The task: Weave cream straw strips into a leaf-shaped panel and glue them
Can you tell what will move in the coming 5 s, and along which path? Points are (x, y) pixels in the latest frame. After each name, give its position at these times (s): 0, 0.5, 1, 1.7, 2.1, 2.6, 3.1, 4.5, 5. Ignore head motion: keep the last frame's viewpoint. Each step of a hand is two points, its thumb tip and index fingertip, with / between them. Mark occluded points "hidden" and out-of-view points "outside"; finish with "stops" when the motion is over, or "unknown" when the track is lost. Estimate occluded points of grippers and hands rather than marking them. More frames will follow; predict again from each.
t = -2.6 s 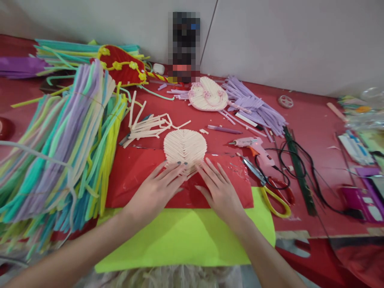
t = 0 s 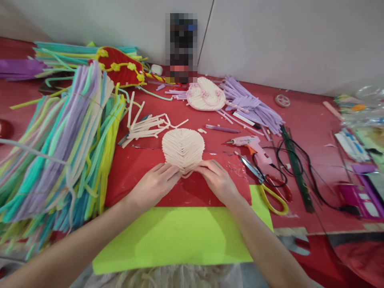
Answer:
left hand: (176, 178)/(183, 175) (177, 210)/(174, 186) (180, 211)/(172, 184) (178, 204)/(173, 181) (177, 199)/(174, 178) (176, 198)/(174, 177) (166, 181)/(175, 175) (179, 174)/(184, 174) (158, 184)/(171, 172)
right hand: (203, 173)/(190, 168) (201, 183)/(194, 172) (186, 199)/(186, 175) (187, 200)/(184, 180) (188, 199)/(183, 180) (188, 199)/(184, 179) (199, 177)/(189, 172) (207, 167)/(195, 168) (206, 181)/(198, 173)

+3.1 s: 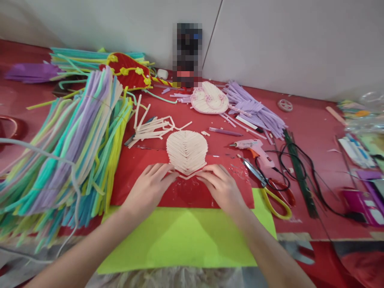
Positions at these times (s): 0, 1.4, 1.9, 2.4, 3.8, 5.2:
cream woven leaf-shaped panel: (187, 150) (187, 149) (187, 150) (187, 150) (187, 149) (190, 161)
left hand: (170, 181)/(179, 176) (183, 175)/(187, 175) (163, 184)/(175, 173) (170, 206)/(178, 187) (178, 190)/(178, 170) (174, 183)/(187, 175)
right hand: (203, 178)/(193, 173) (211, 169)/(198, 169) (210, 183)/(202, 174) (186, 199)/(187, 175) unknown

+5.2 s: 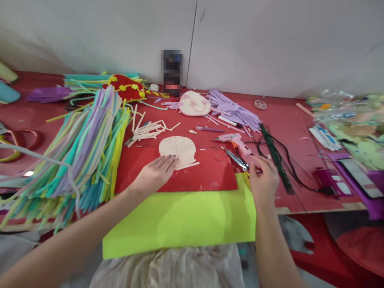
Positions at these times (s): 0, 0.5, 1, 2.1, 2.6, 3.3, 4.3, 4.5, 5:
bent cream strip: (178, 169) (176, 177) (174, 178) (174, 182) stops
pink hot glue gun: (236, 142) (234, 140) (261, 131) (209, 170) (203, 172) (206, 172) (212, 172) (214, 172) (217, 171)
left hand: (166, 168)/(176, 162) (173, 194)/(175, 176) (165, 183)/(173, 179) (169, 180)/(173, 182) (169, 177)/(173, 174) stops
right hand: (253, 163)/(251, 155) (238, 145)/(241, 145) (259, 145)/(260, 141) (204, 181)/(215, 171) (204, 183)/(211, 173) (207, 184)/(213, 174) (212, 184)/(221, 175) stops

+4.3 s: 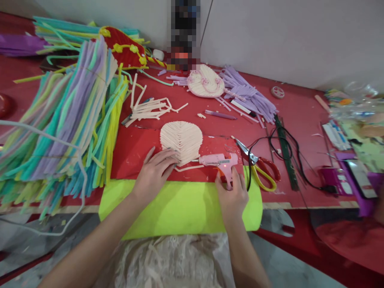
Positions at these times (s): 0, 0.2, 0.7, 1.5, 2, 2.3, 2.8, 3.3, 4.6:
pink hot glue gun: (223, 162) (225, 162) (228, 162) (257, 140) (252, 138) stops
left hand: (174, 165)/(179, 163) (173, 165)/(179, 163) (173, 165)/(179, 163) (171, 168)/(174, 168) (171, 168)/(178, 168) (170, 166)/(178, 167) (170, 170)/(179, 162) (185, 187)/(183, 163) (186, 189)/(185, 167)
right hand: (221, 176)/(231, 167) (222, 176)/(232, 167) (223, 175)/(235, 168) (250, 144)/(267, 143) (200, 164)/(197, 163) (201, 159)/(197, 161) (199, 160)/(197, 161) (200, 160)/(197, 161) (201, 157)/(198, 156)

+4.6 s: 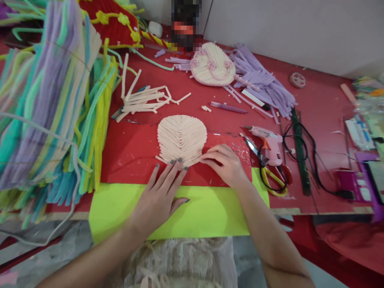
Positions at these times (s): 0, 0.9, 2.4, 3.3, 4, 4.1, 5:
left hand: (186, 196)/(185, 170) (186, 195)/(185, 170) (192, 192)/(189, 167) stops

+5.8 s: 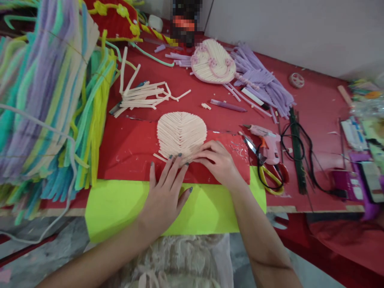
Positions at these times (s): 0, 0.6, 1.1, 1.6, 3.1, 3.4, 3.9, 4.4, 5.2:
cream woven leaf-shaped panel: (182, 134) (182, 135) (182, 134) (181, 136) (181, 137) (182, 138) (181, 141) (181, 144) (181, 144)
bent cream strip: (182, 163) (182, 163) (182, 165) (179, 167) (179, 167) (179, 169) (178, 171) (177, 173) (177, 169)
left hand: (188, 187)/(187, 164) (187, 187)/(187, 165) (186, 187)/(188, 167) (160, 174)/(169, 166) (172, 174)/(181, 166) (172, 174)/(182, 167) (173, 175)/(183, 169) (141, 144)/(148, 135) (162, 136)/(152, 114)
right hand: (196, 158)/(191, 159) (196, 157)/(192, 158) (196, 158)/(192, 157) (194, 180)/(187, 168) (185, 185)/(181, 170) (185, 184)/(181, 171) (185, 185)/(181, 173) (222, 170)/(217, 158) (217, 156)/(210, 141)

